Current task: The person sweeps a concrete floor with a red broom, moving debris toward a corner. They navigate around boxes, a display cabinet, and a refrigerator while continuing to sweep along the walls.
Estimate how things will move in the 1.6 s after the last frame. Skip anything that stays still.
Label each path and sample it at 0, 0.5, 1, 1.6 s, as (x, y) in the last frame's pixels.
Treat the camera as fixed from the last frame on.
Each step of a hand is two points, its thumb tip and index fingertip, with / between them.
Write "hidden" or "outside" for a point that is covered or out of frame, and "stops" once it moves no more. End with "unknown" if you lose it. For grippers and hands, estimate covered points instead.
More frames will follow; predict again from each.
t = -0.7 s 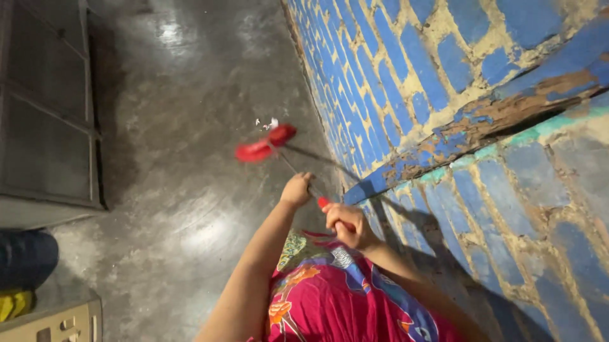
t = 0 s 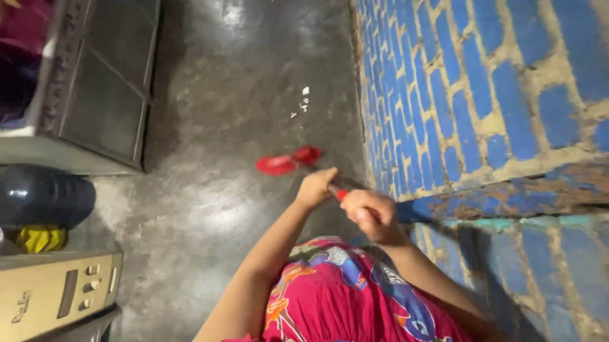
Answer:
red broom with metal handle: (312, 174) (321, 208) (261, 191) (271, 187)
left hand: (339, 192)/(336, 183) (339, 214)/(339, 194) (288, 182)/(284, 176) (295, 195)/(297, 173)
right hand: (358, 213)/(357, 226) (468, 247)/(426, 215) (267, 222)/(273, 226) (355, 119)/(330, 145)

